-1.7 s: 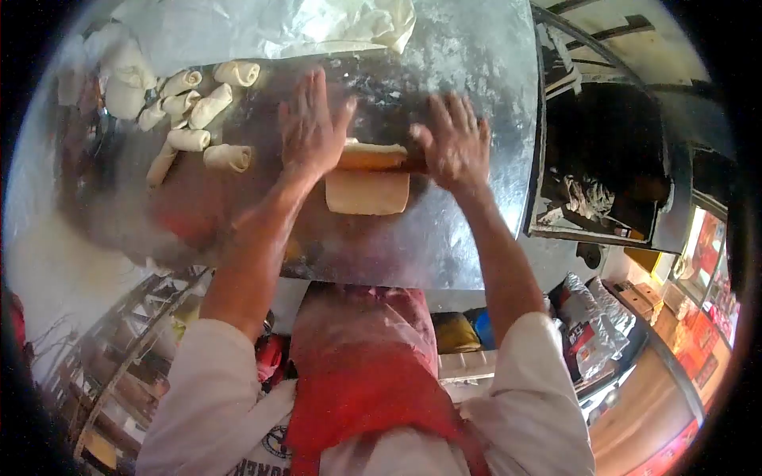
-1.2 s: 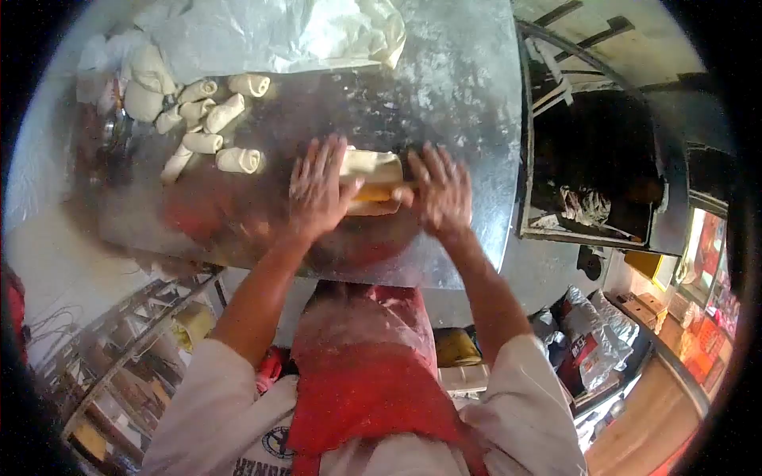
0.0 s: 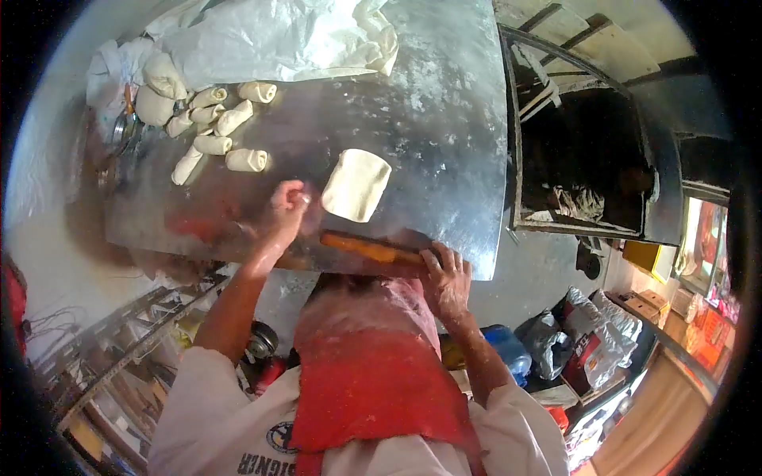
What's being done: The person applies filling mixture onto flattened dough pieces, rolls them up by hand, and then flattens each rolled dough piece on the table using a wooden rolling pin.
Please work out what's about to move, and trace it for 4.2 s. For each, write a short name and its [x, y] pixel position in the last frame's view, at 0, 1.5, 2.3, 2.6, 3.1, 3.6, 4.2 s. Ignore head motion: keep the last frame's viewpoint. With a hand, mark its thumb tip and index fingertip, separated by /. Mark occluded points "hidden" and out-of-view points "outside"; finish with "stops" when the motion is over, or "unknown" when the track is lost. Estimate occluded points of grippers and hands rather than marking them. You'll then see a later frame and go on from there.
wooden rolling pin: [383, 252] [365, 194] [363, 256] [361, 256] [356, 157] [362, 152] [345, 189]
flat dough sheet: [356, 186] [356, 186] [359, 191] [346, 176] [341, 169] stops
left hand: [308, 197]/[306, 189] [358, 193]/[348, 136] [357, 168]/[357, 157] [296, 171]/[295, 161] [345, 117]/[330, 83] [357, 128]/[350, 82] [328, 203]/[319, 149]
right hand: [424, 275]/[425, 250] [387, 211]/[418, 180] [405, 270]/[401, 248] [394, 276]/[403, 246] [384, 175]/[403, 143] [392, 166]/[423, 138] [373, 224]/[388, 188]

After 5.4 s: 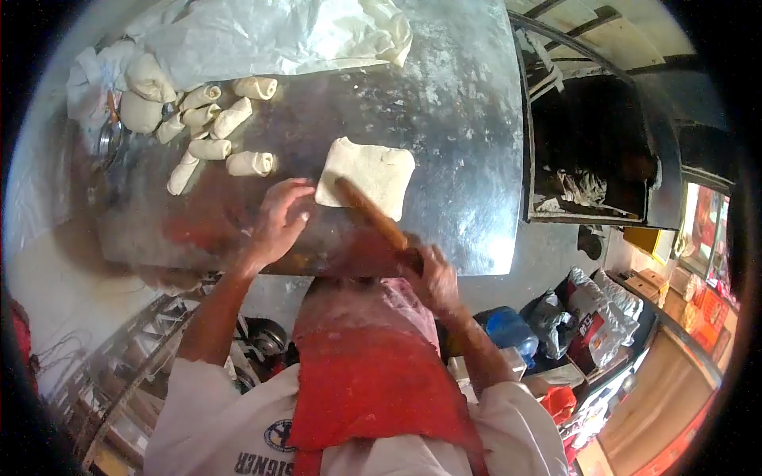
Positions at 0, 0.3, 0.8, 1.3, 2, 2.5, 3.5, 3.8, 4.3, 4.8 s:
wooden rolling pin: [381, 223] [385, 171] [388, 133] [400, 104] [483, 132] [449, 157] [431, 182] [390, 183] [394, 152] [389, 224]
flat dough sheet: [367, 177] [367, 177] [367, 177] [371, 188] [460, 73] stops
dough piece: [255, 88] [255, 88] [255, 88] [255, 88] [258, 88] [328, 125] [374, 192] stops
left hand: [303, 210]/[307, 193] [370, 156]/[364, 119] [319, 148]/[310, 119] [338, 170]/[339, 164] [253, 101]/[255, 76] [334, 142]/[324, 104] [378, 148]/[363, 124] [375, 154]/[364, 115] [377, 111]/[367, 80] [363, 214]/[349, 174]
right hand: [406, 263]/[417, 246] [403, 193]/[413, 157] [411, 177]/[421, 163] [408, 166]/[412, 153] [485, 179]/[499, 164] [476, 195]/[489, 178] [470, 218]/[477, 194] [413, 201]/[424, 168] [416, 161]/[428, 127] [412, 244]/[407, 214]

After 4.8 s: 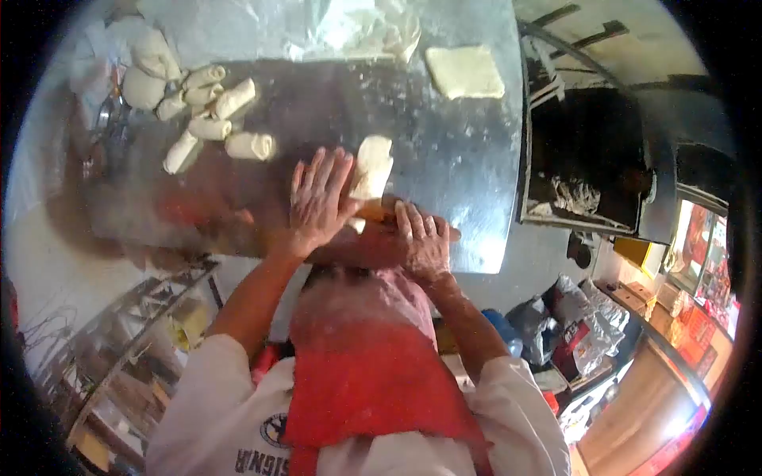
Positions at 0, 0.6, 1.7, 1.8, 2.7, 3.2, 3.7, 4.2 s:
wooden rolling pin: [383, 214] [392, 86] [390, 75] [397, 85] [449, 146] [419, 168] [380, 199] [382, 193]
left hand: [359, 202]/[348, 161] [362, 191]/[355, 171] [369, 203]/[378, 187] [393, 178]/[397, 157] [424, 190]/[426, 142] [381, 153]/[356, 115] [366, 194]/[350, 142] [370, 183]/[359, 131]
right hand: [405, 236]/[402, 205] [378, 201]/[397, 166] [424, 119]/[434, 95] [436, 132]/[443, 108] [475, 196]/[495, 175] [462, 208]/[468, 191] [398, 214]/[420, 177] [399, 199]/[424, 163]

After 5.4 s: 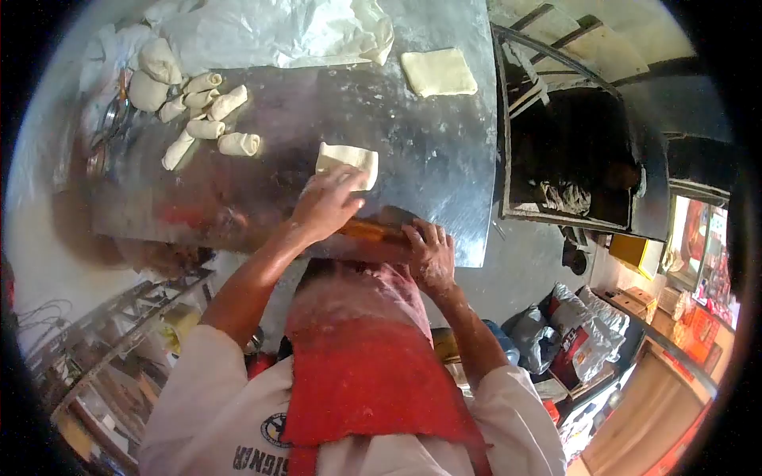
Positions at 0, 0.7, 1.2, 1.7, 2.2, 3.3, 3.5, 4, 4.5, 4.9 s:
wooden rolling pin: [371, 232] [346, 177] [352, 148] [355, 138] [355, 216] [337, 146] [334, 182] [338, 166] [339, 209] [401, 156]
dough piece: [346, 168] [346, 163] [346, 163] [346, 163] [349, 166] [336, 156] stops
left hand: [357, 195]/[359, 167] [328, 181]/[308, 140] [341, 135]/[320, 94] [345, 128]/[321, 93] [337, 151]/[330, 125] [319, 120]/[299, 83] [315, 193]/[298, 145] [316, 160]/[301, 117] [312, 242]/[294, 194] [311, 138]/[304, 115]
right hand: [412, 249]/[409, 227] [367, 195]/[393, 157] [380, 134]/[393, 98] [380, 114]/[400, 77] [402, 222]/[400, 201] [369, 149]/[386, 118] [364, 208]/[386, 173] [364, 188]/[390, 150] [373, 233]/[378, 208] [419, 203]/[427, 195]

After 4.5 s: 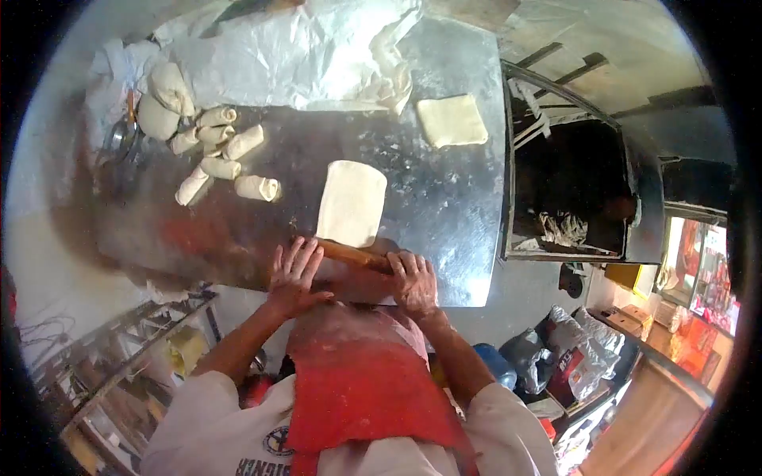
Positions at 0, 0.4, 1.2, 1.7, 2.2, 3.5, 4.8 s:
wooden rolling pin: [357, 257] [419, 211] [451, 263] [429, 199] [428, 192] [380, 200] [384, 127]
dough piece: [352, 203] [351, 202] [444, 89] stops
dough piece: [257, 188] [257, 188] [257, 188] [266, 185] [356, 163] [362, 219] [367, 206]
left hand: [331, 288]/[315, 243] [330, 188]/[323, 163] [370, 98]/[367, 84] [268, 194]/[269, 159] [360, 166]/[363, 140] [364, 170]/[359, 139] [357, 226]/[352, 214]
right hand: [388, 279]/[393, 255] [432, 253]/[439, 245] [445, 309]/[452, 303] [451, 241]/[464, 224] [455, 237]/[467, 222] [398, 229]/[423, 195] [381, 240]/[396, 207]

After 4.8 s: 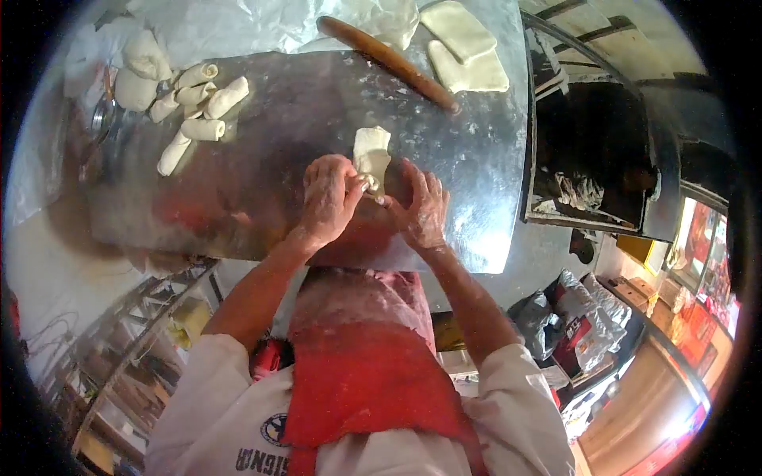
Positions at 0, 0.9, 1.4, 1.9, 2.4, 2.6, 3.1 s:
wooden rolling pin: [391, 62] [391, 62] [451, 117] [476, 131] [464, 133] [428, 165] [383, 180]
dough piece: [371, 159] [369, 176] [374, 178] [379, 181] [384, 183] [373, 175] [373, 175]
left hand: [360, 183]/[354, 169] [362, 195]/[373, 187] [416, 175]/[418, 136] [420, 173]/[423, 131] [415, 167]/[405, 118] [380, 146]/[351, 103] [366, 179]/[355, 130]
right hand: [389, 199]/[406, 160] [395, 177]/[407, 146] [477, 173]/[488, 150] [488, 194]/[508, 176] [488, 178]/[501, 158] [468, 211]/[475, 193] [401, 205]/[429, 167]

